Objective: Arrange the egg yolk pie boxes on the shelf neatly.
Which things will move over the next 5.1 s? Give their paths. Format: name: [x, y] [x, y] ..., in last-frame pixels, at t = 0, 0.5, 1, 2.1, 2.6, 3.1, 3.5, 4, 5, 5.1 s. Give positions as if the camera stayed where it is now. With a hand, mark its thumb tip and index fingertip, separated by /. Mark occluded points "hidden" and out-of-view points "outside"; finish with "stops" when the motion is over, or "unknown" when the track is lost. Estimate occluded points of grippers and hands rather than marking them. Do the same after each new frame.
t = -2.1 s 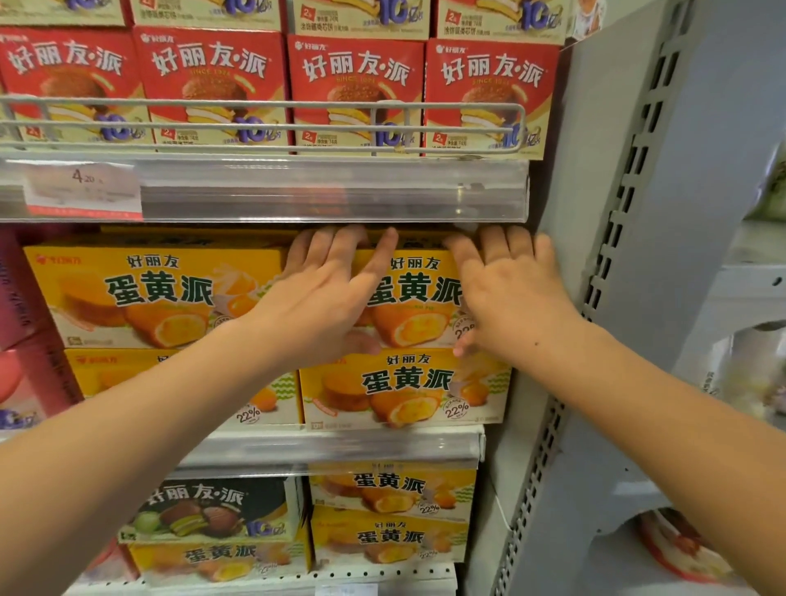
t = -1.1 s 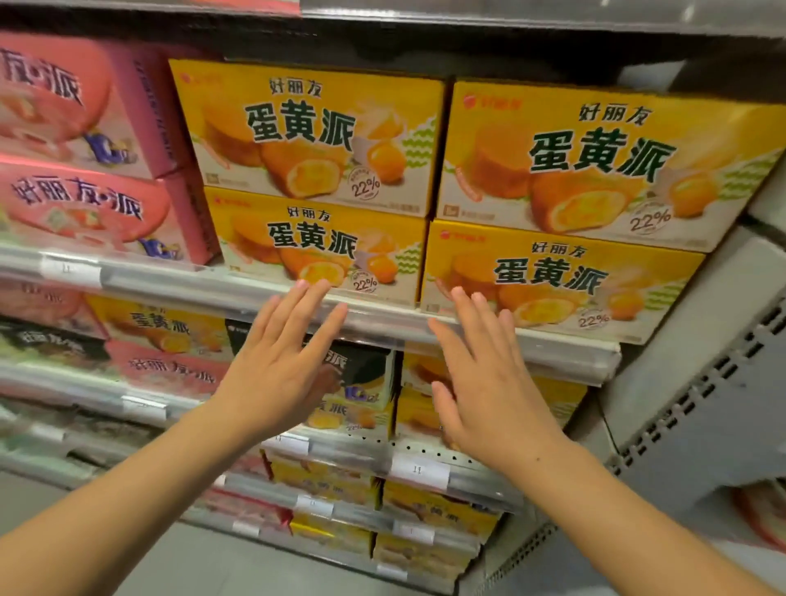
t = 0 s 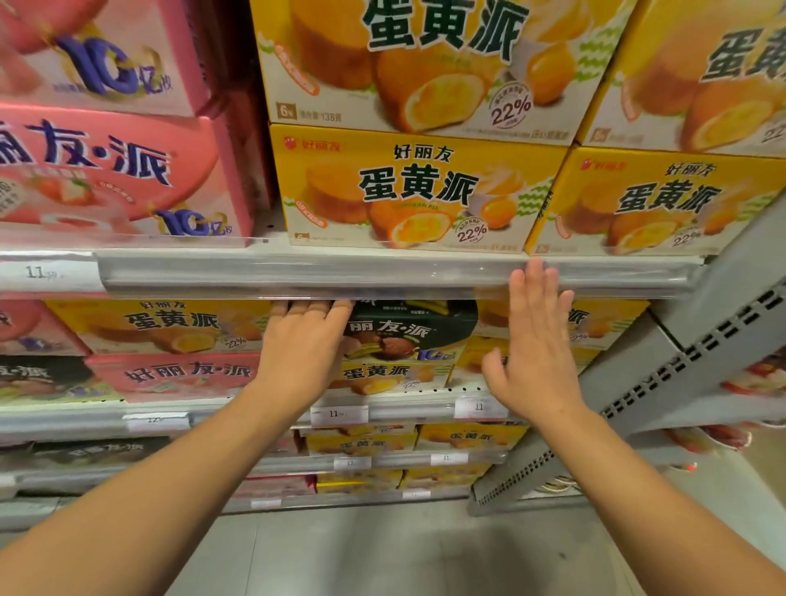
green matcha pie box: [381, 329] [399, 379] [250, 458] [70, 478] [86, 490] [188, 510] [326, 491] [353, 500] [337, 499] [335, 500]
yellow egg yolk pie box: [166, 326] [166, 326] [166, 326] [179, 327] [184, 329] [311, 332] [377, 323] [372, 321] [377, 315] [375, 314]
left hand: [342, 361]/[332, 321] [354, 406]/[338, 352] [154, 486]/[145, 442] outside outside [85, 537]/[106, 471] [256, 533]/[236, 474] [288, 554]/[259, 492] [269, 554]/[238, 493] [267, 556]/[236, 494]
right hand: [500, 350]/[524, 269] [447, 401]/[457, 346] [307, 448]/[325, 407] [226, 330]/[258, 323] [244, 331]/[247, 330] [342, 347]/[394, 289] [426, 320]/[457, 314] [446, 321]/[455, 328] [413, 321]/[433, 327] [424, 320]/[435, 332]

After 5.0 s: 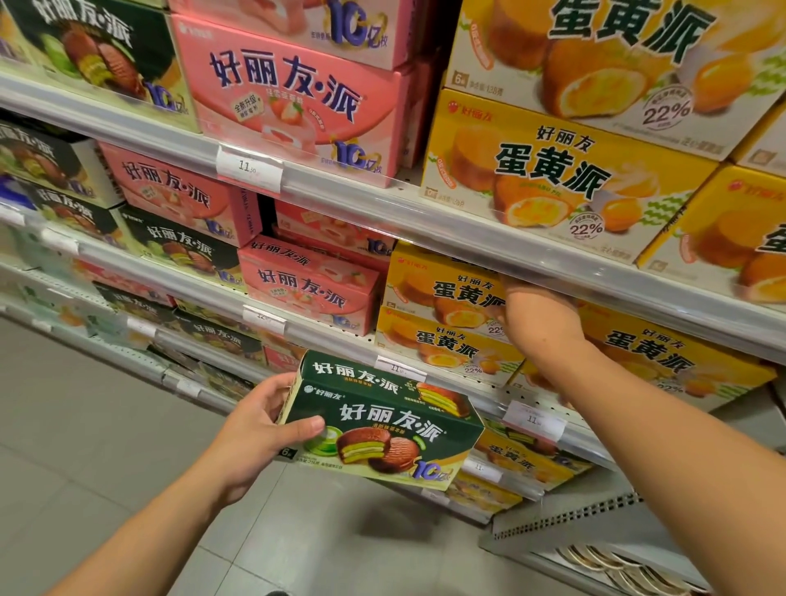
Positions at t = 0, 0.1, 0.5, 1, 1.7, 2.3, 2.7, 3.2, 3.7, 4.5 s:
green matcha pie box: [381, 424] [379, 424] [366, 417] [183, 383] [89, 298] [60, 296] [60, 304] [98, 335] [213, 366] [200, 377]
pink strawberry pie box: [174, 194] [174, 194] [174, 194] [174, 194] [174, 194] [175, 196] [177, 199] [232, 224] [310, 242] [297, 241]
left hand: [320, 433]/[310, 383] [319, 432]/[308, 383] [311, 428]/[296, 381] [117, 396]/[127, 355] [50, 295]/[57, 254] [18, 287]/[31, 248] [15, 297]/[29, 260] [47, 321]/[85, 285] [161, 357]/[169, 314] [141, 372]/[148, 329]
right hand: [498, 307]/[515, 317] [507, 310]/[516, 323] [451, 329]/[466, 291] [206, 383]/[231, 332] [94, 297]/[142, 262] [195, 207]/[193, 202] [190, 208]/[200, 208] [243, 243]/[271, 212] [346, 248]/[361, 247] [346, 255]/[344, 259]

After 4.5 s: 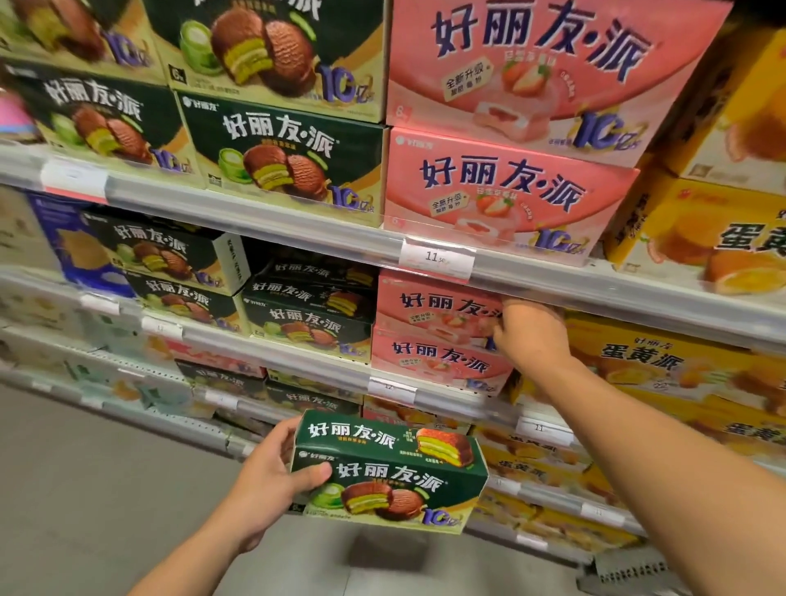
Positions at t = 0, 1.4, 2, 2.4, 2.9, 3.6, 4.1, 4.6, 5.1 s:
green matcha pie box: [387, 473] [378, 426] [251, 327] [263, 280] [289, 277] [296, 274] [284, 279] [284, 282] [277, 278]
left hand: [329, 477]/[319, 426] [325, 427]/[318, 382] [211, 334]/[212, 285] [197, 320]/[205, 283] [247, 327]/[271, 291] [259, 310]/[273, 309] [245, 317]/[270, 299] [260, 289]/[278, 246] [235, 316]/[260, 276]
right hand: [501, 324]/[508, 331] [417, 390]/[425, 338] [273, 348]/[304, 295] [295, 312]/[312, 258] [327, 281]/[337, 272] [338, 277]/[343, 282] [312, 271]/[333, 272] [309, 274]/[332, 275] [302, 300]/[326, 271]

